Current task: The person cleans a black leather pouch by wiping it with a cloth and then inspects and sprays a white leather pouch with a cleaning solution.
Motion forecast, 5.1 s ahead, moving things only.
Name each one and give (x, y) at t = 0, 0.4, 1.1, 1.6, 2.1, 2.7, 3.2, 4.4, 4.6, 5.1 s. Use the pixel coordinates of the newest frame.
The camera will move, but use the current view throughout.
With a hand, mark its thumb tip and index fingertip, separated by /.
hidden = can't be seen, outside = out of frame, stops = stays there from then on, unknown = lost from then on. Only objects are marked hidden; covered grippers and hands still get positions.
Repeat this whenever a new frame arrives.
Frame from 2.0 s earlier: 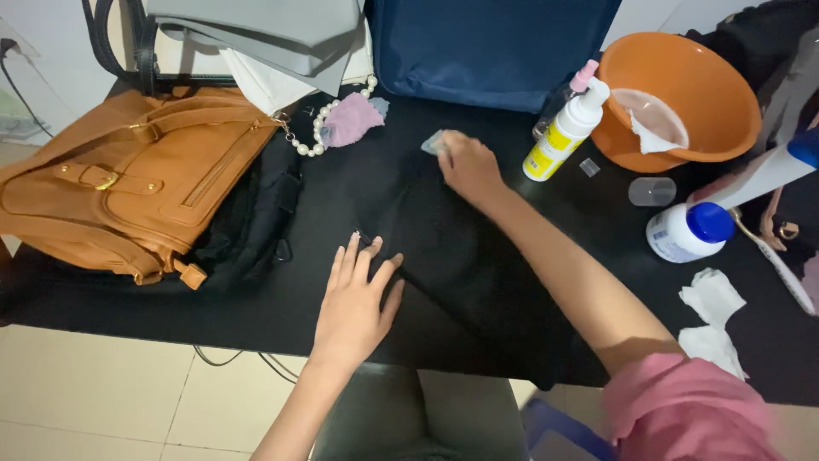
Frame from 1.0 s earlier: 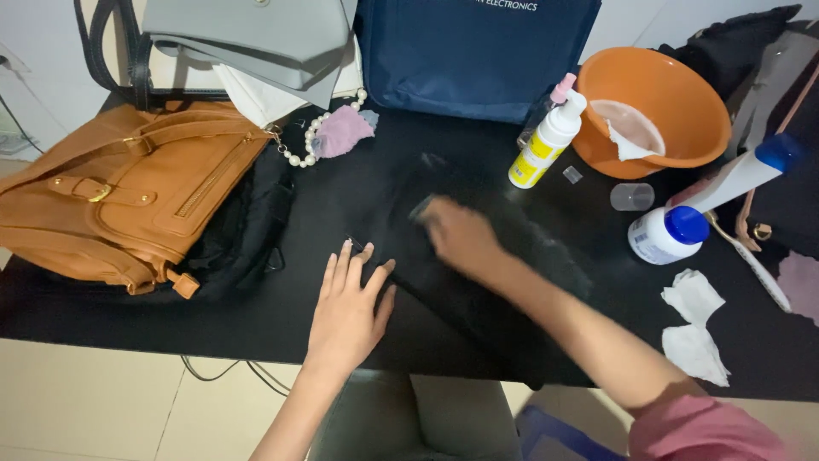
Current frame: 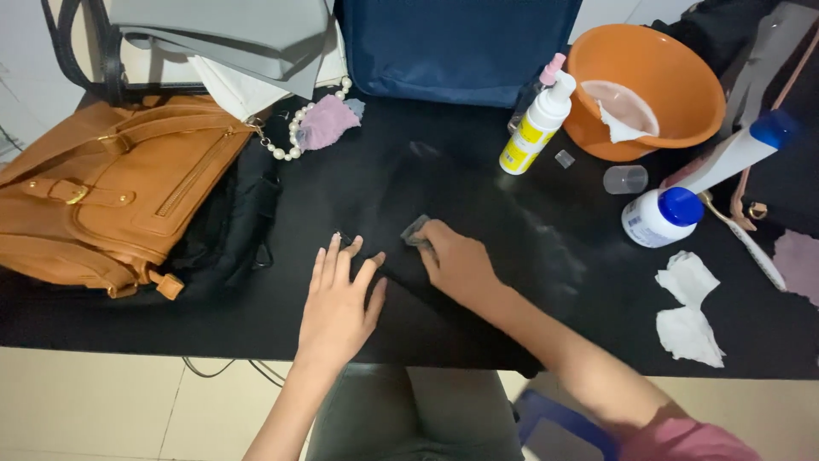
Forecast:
small grey-blue cloth: (416, 230) (395, 255) (398, 255) (401, 248) (392, 251) (346, 218) (359, 203) (357, 217) (383, 187) (400, 244)
right hand: (421, 249)/(417, 238) (404, 274)/(402, 267) (404, 272)/(402, 264) (408, 266)/(400, 261) (394, 272)/(388, 263) (356, 226)/(346, 230) (371, 212)/(369, 213) (371, 238)/(360, 233) (389, 202)/(384, 199) (414, 268)/(400, 257)

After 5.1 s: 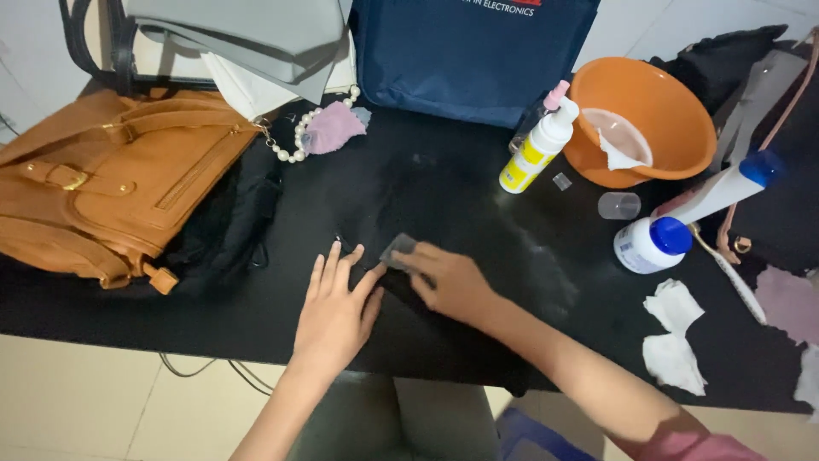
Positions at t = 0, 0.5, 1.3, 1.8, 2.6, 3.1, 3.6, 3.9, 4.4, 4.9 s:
small grey-blue cloth: (399, 251) (400, 274) (467, 213) (423, 221) (435, 162) (464, 184) (432, 219) (428, 206) (457, 180) (438, 183)
right hand: (411, 275)/(398, 263) (406, 299)/(393, 284) (470, 234)/(472, 223) (431, 244)/(421, 232) (434, 178)/(432, 171) (468, 199)/(464, 195) (440, 239)/(434, 233) (436, 217)/(432, 218) (460, 197)/(458, 192) (438, 196)/(439, 195)

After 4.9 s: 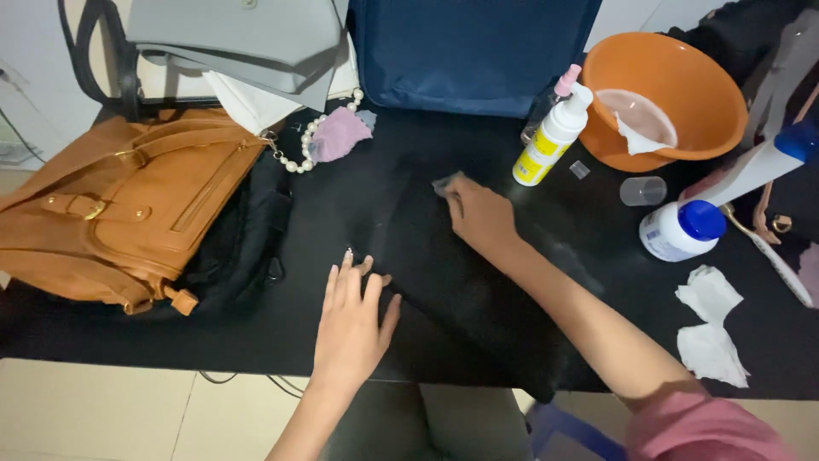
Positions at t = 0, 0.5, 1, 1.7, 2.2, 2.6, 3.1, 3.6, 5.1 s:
small grey-blue cloth: (448, 184) (435, 153) (403, 179) (428, 155) (398, 183) (362, 241) (394, 202) (446, 187) (476, 190)
left hand: (397, 298)/(387, 282) (397, 298)/(385, 284) (397, 298)/(385, 287) (395, 297)/(385, 283) (395, 299)/(385, 288) (392, 303)/(384, 279) (397, 299)/(385, 288) (395, 299)/(383, 290) (418, 300)/(379, 268)
right hand: (449, 198)/(450, 197) (438, 163)/(446, 168) (414, 195)/(398, 188) (433, 170)/(427, 166) (411, 199)/(406, 199) (368, 260)/(359, 262) (409, 221)/(389, 213) (454, 207)/(445, 199) (480, 209)/(476, 200)

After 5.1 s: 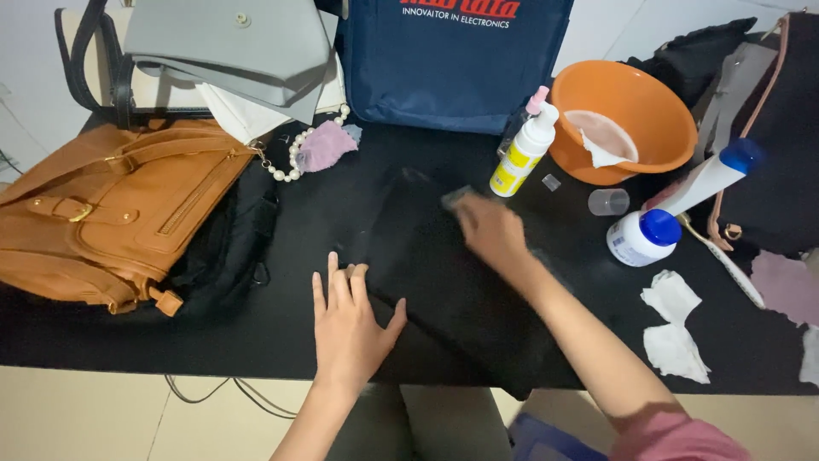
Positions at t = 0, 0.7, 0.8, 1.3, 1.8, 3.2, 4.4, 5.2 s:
small grey-blue cloth: (457, 199) (381, 197) (345, 238) (358, 230) (376, 206) (482, 200) (657, 276) (631, 306)
left hand: (403, 301)/(365, 270) (403, 298)/(336, 251) (403, 308)/(339, 251) (406, 300)/(334, 253) (408, 300)/(340, 251) (408, 302)/(356, 257) (408, 320)/(406, 280) (341, 256)/(341, 259)
right hand: (461, 216)/(457, 208) (392, 212)/(377, 209) (349, 263)/(350, 263) (382, 248)/(368, 242) (387, 223)/(371, 216) (487, 221)/(479, 208) (660, 283)/(659, 276) (526, 391)/(501, 344)

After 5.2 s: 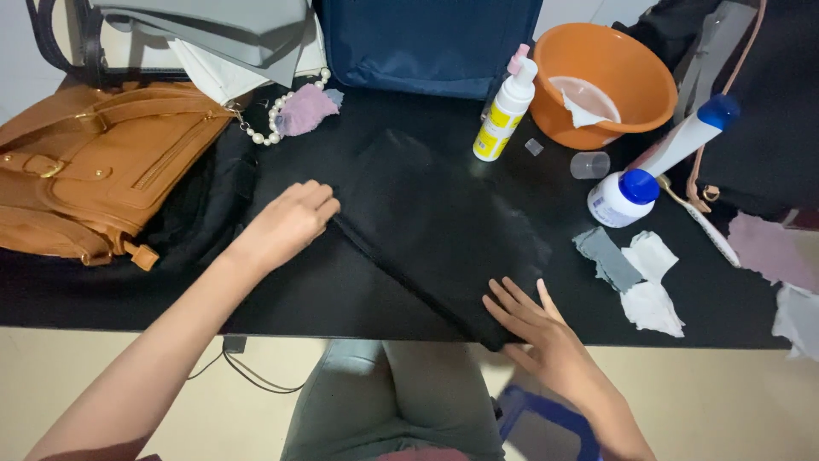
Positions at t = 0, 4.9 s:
black leather pouch: (440, 239) (764, 23)
left hand: (323, 218)/(324, 220) (271, 197)/(281, 184)
right hand: (506, 346)/(482, 300) outside

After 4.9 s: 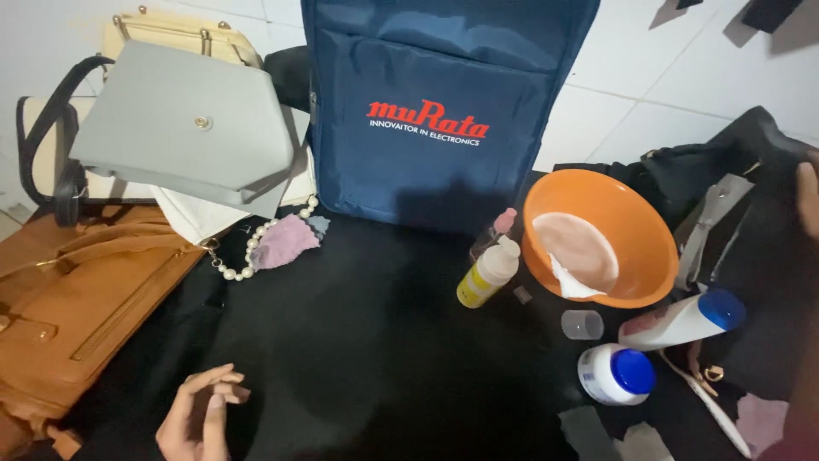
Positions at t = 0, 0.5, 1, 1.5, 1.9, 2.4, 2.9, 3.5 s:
grey flap handbag: (192, 128) (192, 128) (192, 128) (192, 128) (197, 122) (265, 64) (286, 86) (180, 159)
left hand: (215, 390)/(231, 370) (85, 377)/(95, 352) (157, 233)/(164, 231) (201, 209)/(182, 200) (183, 217)/(169, 199) (175, 212)/(162, 201) (147, 223)/(138, 193) outside/(1, 387)
right hand: (803, 159)/(792, 143) outside/(667, 416) outside (204, 248)/(167, 189) (232, 90)/(222, 78) outside/(338, 20) (348, 21)/(348, 41) (224, 171)/(189, 152)

